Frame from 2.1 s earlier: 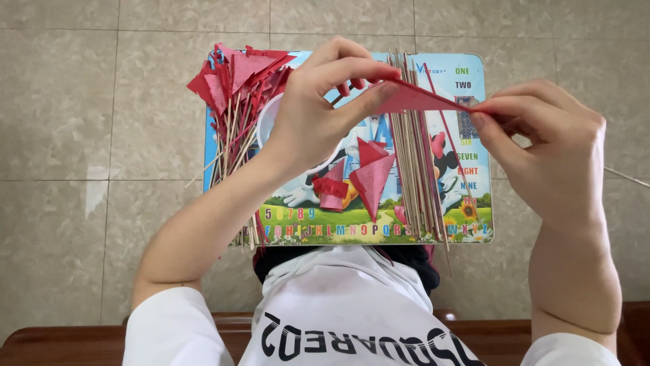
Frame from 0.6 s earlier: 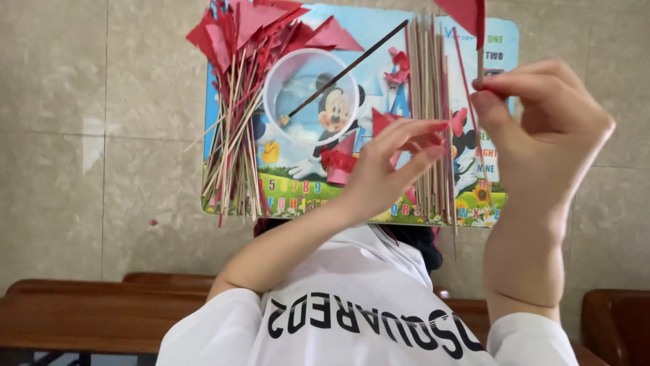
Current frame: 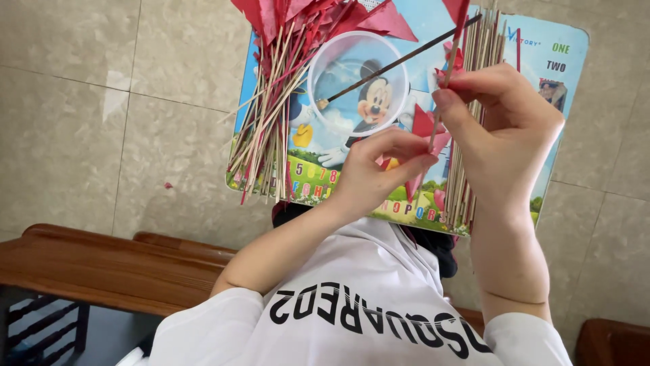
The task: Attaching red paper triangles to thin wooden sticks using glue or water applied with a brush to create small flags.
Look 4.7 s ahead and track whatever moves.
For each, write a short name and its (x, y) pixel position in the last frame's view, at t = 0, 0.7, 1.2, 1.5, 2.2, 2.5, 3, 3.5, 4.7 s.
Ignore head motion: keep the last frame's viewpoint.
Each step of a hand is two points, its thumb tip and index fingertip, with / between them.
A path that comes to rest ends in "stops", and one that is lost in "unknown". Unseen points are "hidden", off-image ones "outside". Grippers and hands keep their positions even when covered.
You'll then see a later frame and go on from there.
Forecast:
red paper flag on a stick: (452, 56) (272, 68) (283, 79) (282, 85) (275, 88) (271, 81) (279, 86) (278, 66) (301, 94)
left hand: (428, 162)/(427, 148) (272, 110)/(274, 104) (298, 107)/(296, 102) (306, 118)/(290, 99) (308, 115)/(284, 96) (301, 113)/(277, 87) (297, 109)/(279, 90) (296, 104)/(290, 95) (338, 136)/(331, 116)
right hand: (443, 95)/(452, 83) (513, 144)/(513, 136) (502, 144)/(499, 141) (506, 143)/(502, 142) (500, 147)/(495, 141) (496, 148)/(493, 143) (498, 151)/(494, 147) (534, 146)/(535, 144) (499, 143)/(502, 138)

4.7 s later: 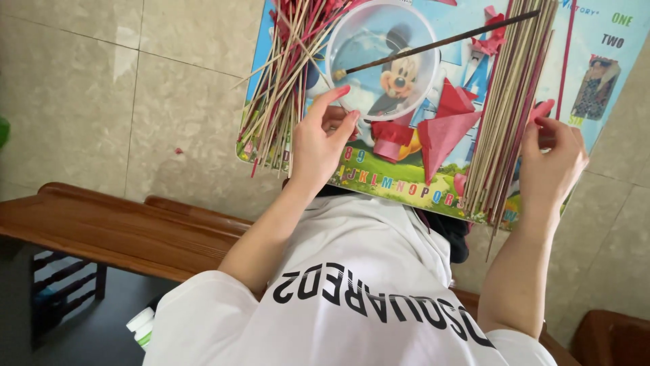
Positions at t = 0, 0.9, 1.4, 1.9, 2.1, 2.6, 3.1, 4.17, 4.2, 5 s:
red paper flag on a stick: (318, 67) (322, 55) (325, 70) (325, 70) (325, 70) (325, 70) (325, 70) (325, 70) (325, 70) hidden
thin red-tinted wooden stick: hidden hidden hidden hidden hidden hidden (535, 124) (463, 119) (449, 105) (338, 84)
dark-handled glue brush: (437, 44) (437, 44) (437, 44) (437, 44) (437, 44) (437, 44) (437, 44) (437, 44) (437, 44) (486, 122)
left hand: (356, 116)/(349, 93) (316, 142)/(311, 117) (324, 140)/(322, 128) (380, 159)/(386, 147) (394, 166)/(400, 155) (401, 176)/(407, 162) (400, 174)/(407, 161) (460, 94)/(464, 83) (442, 87)/(445, 76) (345, 81)/(343, 75)
right hand: (534, 130)/(538, 125) (546, 135)/(547, 129) (489, 129)/(508, 121) (492, 124)/(502, 125) (502, 128)/(508, 129) (520, 108)/(530, 109) (541, 104)/(546, 108) (501, 116)/(502, 109) (506, 107)/(501, 101) (518, 147)/(512, 132)

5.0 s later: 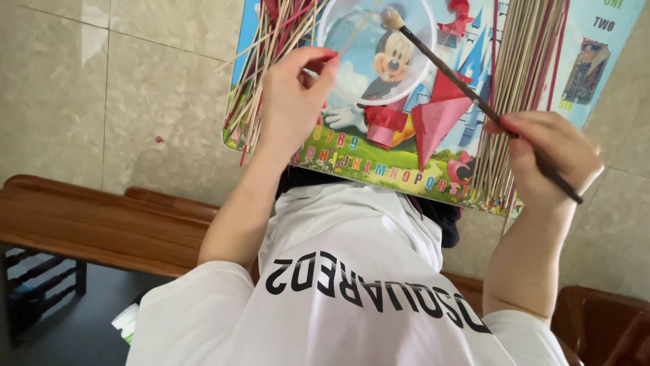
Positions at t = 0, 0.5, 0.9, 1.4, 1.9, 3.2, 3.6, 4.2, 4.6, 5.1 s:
thin red-tinted wooden stick: (327, 66) (332, 72) (329, 76) stops
dark-handled glue brush: (483, 107) (443, 118) (452, 117) (479, 98) (467, 106) (452, 131) (454, 125) (473, 112) (498, 94) (488, 106)
right hand: (514, 133)/(509, 117) (474, 146)/(471, 131) (486, 139)/(479, 131) (507, 122)/(501, 116) (492, 133)/(490, 123) (479, 153)/(478, 143) (481, 151)/(479, 138) (498, 133)/(491, 128) (522, 124)/(518, 115) (509, 131)/(506, 123)

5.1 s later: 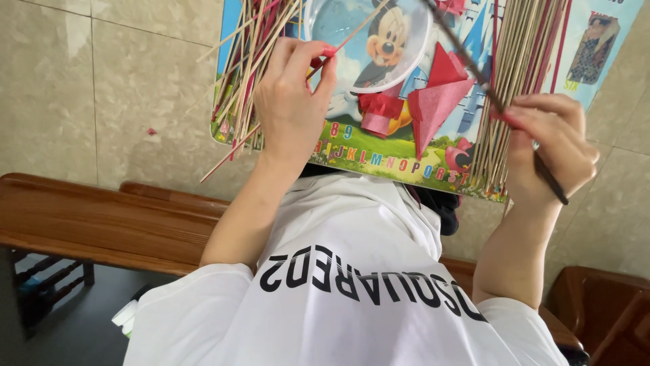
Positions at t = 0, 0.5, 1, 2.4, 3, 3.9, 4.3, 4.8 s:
thin red-tinted wooden stick: (316, 69) (314, 69) (314, 67) (316, 71) (316, 72) (303, 37) (389, 38) (571, 148)
dark-handled glue brush: (490, 94) (463, 108) (444, 120) (511, 90) (453, 107) (479, 68) (479, 31) (479, 31)
left hand: (332, 59)/(326, 51) (331, 59)/(325, 51) (330, 60)/(324, 53) (333, 60)/(326, 51) (335, 59)/(330, 49) (301, 46)/(299, 30) (389, 35)/(390, 30) (469, 129)/(472, 98)
right hand: (512, 121)/(509, 113) (493, 135)/(490, 129) (477, 150)/(480, 138) (546, 137)/(534, 120) (508, 139)/(492, 125) (504, 79)/(500, 62) (509, 79)/(511, 49) (547, 158)/(541, 155)

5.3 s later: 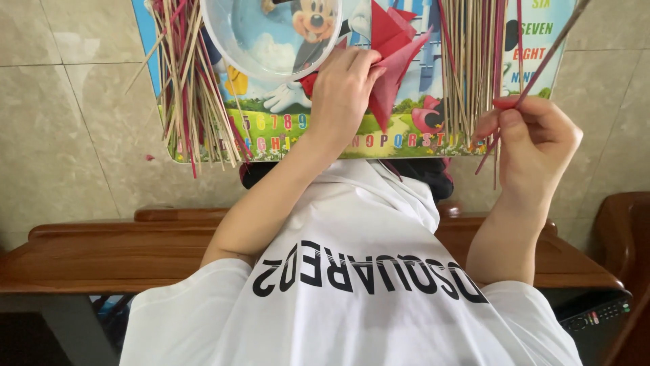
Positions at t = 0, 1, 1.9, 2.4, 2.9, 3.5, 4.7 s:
thin red-tinted wooden stick: (529, 86) (441, 107) (453, 56) (462, 61) (461, 62) (457, 61) (448, 59)
red paper triangle: (391, 73) (379, 56) outside outside outside outside outside
left hand: (383, 70)/(376, 61) (410, 131)/(401, 116) outside outside outside outside outside
right hand: (508, 109)/(502, 108) (431, 135)/(439, 109) (493, 92)/(470, 71) (457, 100)/(445, 92) (455, 100)/(445, 93) (451, 102)/(441, 93) (447, 102)/(439, 76)

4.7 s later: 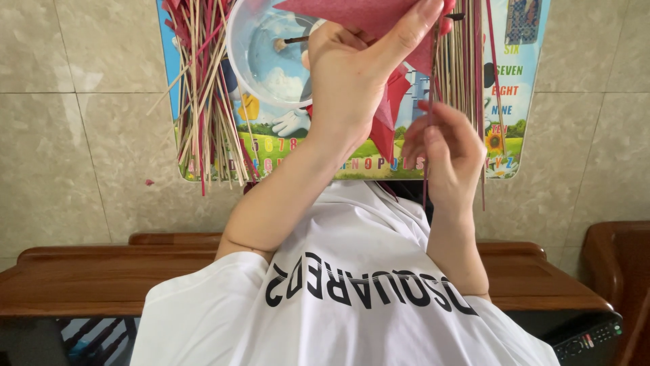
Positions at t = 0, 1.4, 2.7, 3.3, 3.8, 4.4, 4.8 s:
thin red-tinted wooden stick: (432, 91) (463, 117) (474, 109) (497, 96) (508, 82) (516, 73) (518, 73)
red paper triangle: (381, 16) (378, 118) (394, 134) (434, 107) (426, 96) (426, 91) (428, 90)
left hand: (426, 17)/(433, 20) outside/(386, 83) (416, 116)/(412, 107) (421, 103)/(406, 93) (394, 86)/(403, 77) (431, 71)/(432, 61) (428, 71)/(426, 65)
right hand: (432, 127)/(424, 105) (471, 125)/(467, 112) (457, 109)/(458, 95) (478, 105)/(478, 91) (496, 84)/(500, 75) (509, 76)/(513, 67) (510, 75)/(517, 66)

